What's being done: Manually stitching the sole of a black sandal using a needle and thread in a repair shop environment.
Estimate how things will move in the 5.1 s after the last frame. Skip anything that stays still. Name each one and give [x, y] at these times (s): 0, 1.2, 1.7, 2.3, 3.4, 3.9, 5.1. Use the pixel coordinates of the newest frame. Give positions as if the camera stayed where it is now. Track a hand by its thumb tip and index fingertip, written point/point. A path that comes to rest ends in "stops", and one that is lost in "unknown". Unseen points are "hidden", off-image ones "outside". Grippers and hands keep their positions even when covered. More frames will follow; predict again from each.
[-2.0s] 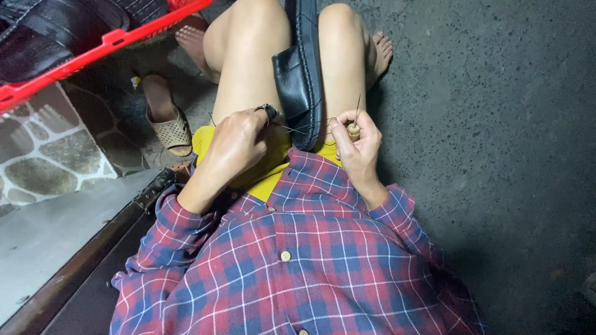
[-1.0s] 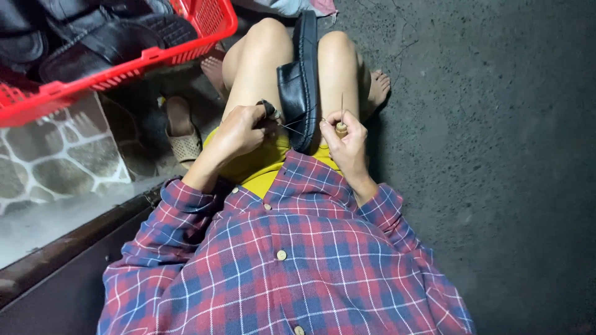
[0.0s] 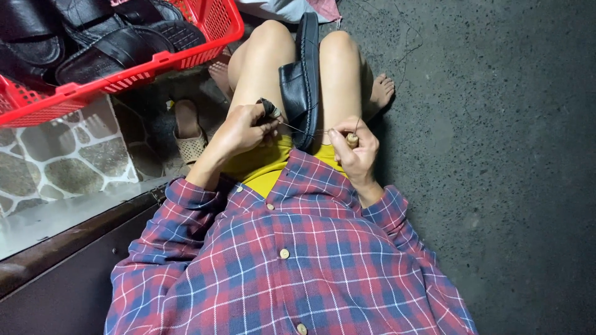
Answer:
black leather slide sandal: [302, 86] [297, 83] [298, 82] [299, 80] [298, 67] [291, 63] [283, 61]
wooden-handled stitching awl: [353, 138] hidden [372, 145] [329, 142] [309, 117] hidden hidden
dark stitching thread: [294, 128] [337, 143] [337, 91] [275, 130] hidden hidden hidden
left hand: [274, 124]/[275, 127] [239, 127]/[224, 129] [305, 139]/[288, 135] [249, 111]/[248, 111] [285, 130]/[259, 135] [271, 121]/[263, 122] [276, 118]/[258, 124]
right hand: [330, 131]/[332, 129] [401, 167]/[392, 176] [360, 140]/[360, 128] [311, 151]/[314, 134] [302, 119]/[291, 108] [293, 122]/[275, 102] [279, 104]/[269, 93]

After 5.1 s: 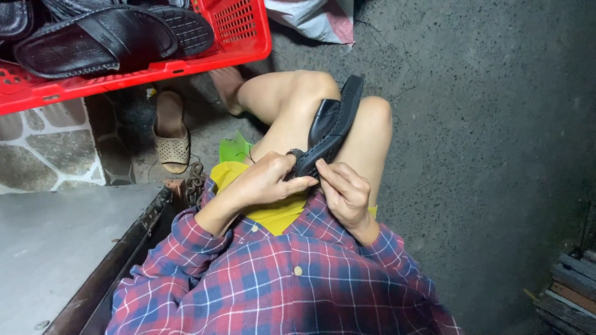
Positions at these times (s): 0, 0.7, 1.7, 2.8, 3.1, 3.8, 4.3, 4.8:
black leather slide sandal: [332, 128] [332, 126] [340, 134] [345, 137] [345, 139] [346, 140] stops
wooden-handled stitching awl: hidden hidden hidden [364, 212] [374, 204] [368, 207] [365, 206] [360, 206]
left hand: [312, 182]/[287, 180] [315, 185]/[296, 182] [292, 185]/[287, 176] [319, 202]/[317, 189] [325, 193]/[325, 189] [322, 190]/[325, 187] [323, 191]/[328, 186] [335, 187]/[334, 153]
right hand: [322, 173]/[316, 163] [321, 171]/[321, 167] [335, 186]/[331, 181] [370, 215]/[358, 199] [369, 204]/[365, 196] [367, 206]/[361, 203] [365, 206]/[358, 200] [344, 203]/[340, 189]

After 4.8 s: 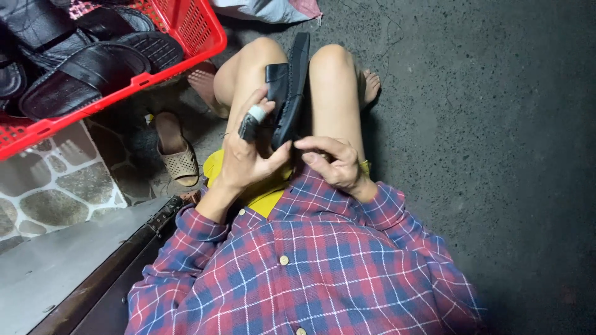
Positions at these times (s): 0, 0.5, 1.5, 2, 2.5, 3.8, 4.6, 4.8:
black leather slide sandal: [289, 91] [287, 95] [298, 93] [304, 93] [308, 93] [327, 50] outside outside
wooden-handled stitching awl: [322, 154] [569, 205] [350, 152] [371, 124] [379, 123] outside outside outside
dark stitching thread: [324, 144] [341, 143] [335, 119] [342, 117] [346, 130] outside hidden hidden
left hand: [290, 142]/[273, 105] [276, 133]/[263, 101] [320, 161]/[302, 110] [326, 161]/[328, 116] [329, 161]/[330, 113] outside outside outside
right hand: [305, 156]/[297, 143] outside/[574, 210] [328, 155]/[330, 156] [372, 115]/[367, 126] [379, 101]/[374, 108] outside outside outside

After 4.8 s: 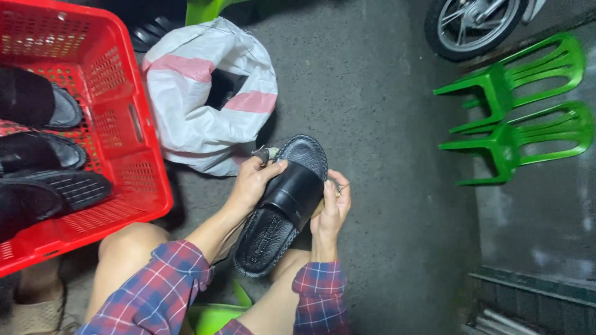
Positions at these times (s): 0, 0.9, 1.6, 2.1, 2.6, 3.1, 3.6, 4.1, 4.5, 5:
black leather slide sandal: [283, 203] [288, 194] [296, 181] [300, 187] [283, 186] [267, 161] [265, 163] [271, 164] [272, 160] [286, 160]
wooden-handled stitching awl: [322, 205] [317, 202] [309, 196] [310, 197] [311, 197] [360, 199] [393, 227] [320, 209] [311, 197] [307, 203]
left hand: [286, 158]/[280, 164] [298, 169]/[286, 162] [298, 180]/[290, 158] [304, 190]/[297, 169] [287, 165]/[276, 146] [257, 128]/[247, 120] [249, 128]/[243, 117] [254, 122]/[246, 122] [253, 120]/[245, 119] [272, 133]/[258, 119]
right hand: [331, 182]/[332, 173] [329, 177]/[331, 169] [319, 169]/[322, 160] [318, 169]/[320, 158] [321, 171]/[323, 160] [357, 182]/[362, 181] [407, 214]/[414, 214] [321, 180]/[314, 177] [300, 190]/[303, 170] [299, 187]/[298, 169]

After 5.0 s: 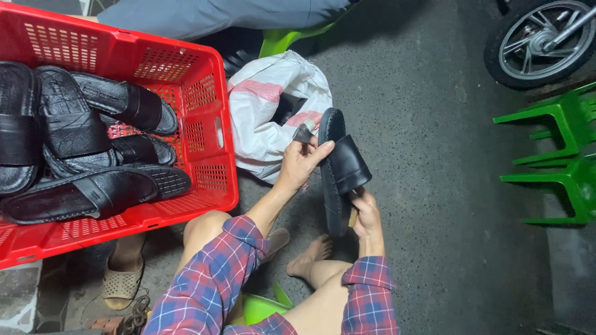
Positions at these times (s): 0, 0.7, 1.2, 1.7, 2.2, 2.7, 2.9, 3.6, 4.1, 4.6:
black leather slide sandal: [339, 171] [330, 169] [329, 170] [328, 169] [327, 168] [325, 166] [324, 167] [325, 167] [331, 150] [336, 130]
wooden-handled stitching awl: [354, 214] [335, 208] [331, 208] [328, 206] [331, 210] [331, 210] [330, 211] [330, 211] [331, 197] [330, 180]
left hand: [331, 145]/[319, 132] [328, 142]/[321, 124] [327, 144]/[321, 125] [324, 138]/[320, 124] [321, 136]/[316, 123] [320, 133]/[315, 122] [320, 133]/[315, 121] [318, 136]/[316, 122] [322, 134]/[320, 121] [324, 141]/[318, 123]
right hand: [348, 198]/[348, 181] [336, 192]/[333, 185] [334, 193]/[331, 184] [332, 193]/[328, 184] [334, 194]/[331, 184] [333, 194]/[330, 185] [333, 195]/[330, 185] [333, 196]/[331, 186] [328, 178]/[326, 178] [331, 156]/[328, 148]

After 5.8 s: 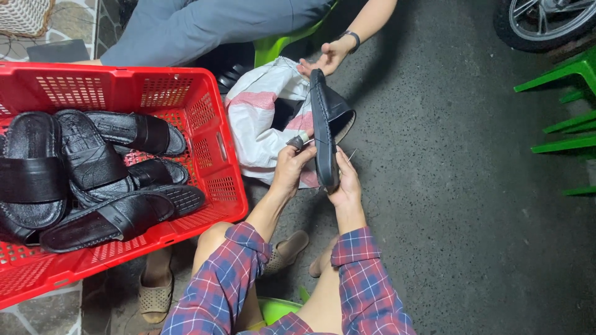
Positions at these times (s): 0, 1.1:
left hand: [318, 146]/[315, 130] [306, 137]/[292, 134]

